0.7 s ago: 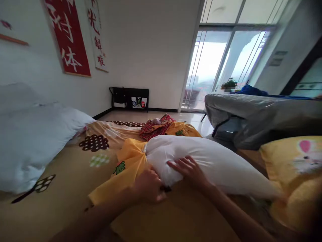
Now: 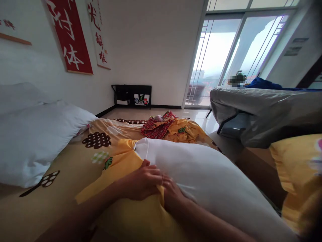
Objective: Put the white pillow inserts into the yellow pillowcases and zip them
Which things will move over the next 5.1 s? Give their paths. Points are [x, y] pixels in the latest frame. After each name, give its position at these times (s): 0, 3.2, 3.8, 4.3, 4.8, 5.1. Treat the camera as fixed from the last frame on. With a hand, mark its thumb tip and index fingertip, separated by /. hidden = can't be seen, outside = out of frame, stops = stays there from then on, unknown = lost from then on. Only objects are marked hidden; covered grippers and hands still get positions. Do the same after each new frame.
white pillow insert: [204, 178] [191, 166] [185, 165] [190, 156] [193, 154] [194, 153]
yellow pillowcase with carrot print: [123, 182] hidden [82, 143] [83, 145] [111, 138] [108, 138]
right hand: [153, 181]/[153, 187] [178, 149]/[175, 149] [153, 157]/[148, 133] [154, 151]/[144, 136] unknown

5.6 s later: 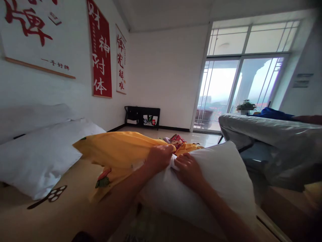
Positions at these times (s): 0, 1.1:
white pillow insert: [201, 185] [207, 189]
yellow pillowcase with carrot print: [121, 158] [127, 167]
left hand: [171, 152]/[171, 154] [154, 200]/[154, 200]
right hand: [174, 165]/[174, 168] [149, 151]/[154, 155]

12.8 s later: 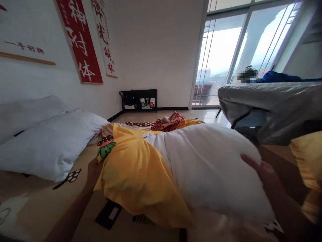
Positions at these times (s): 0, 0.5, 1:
white pillow insert: [206, 168] [188, 152] [192, 156]
yellow pillowcase with carrot print: [133, 175] [111, 143] [111, 141]
left hand: [105, 158]/[105, 162] [106, 171]/[106, 166] [99, 171]/[102, 170]

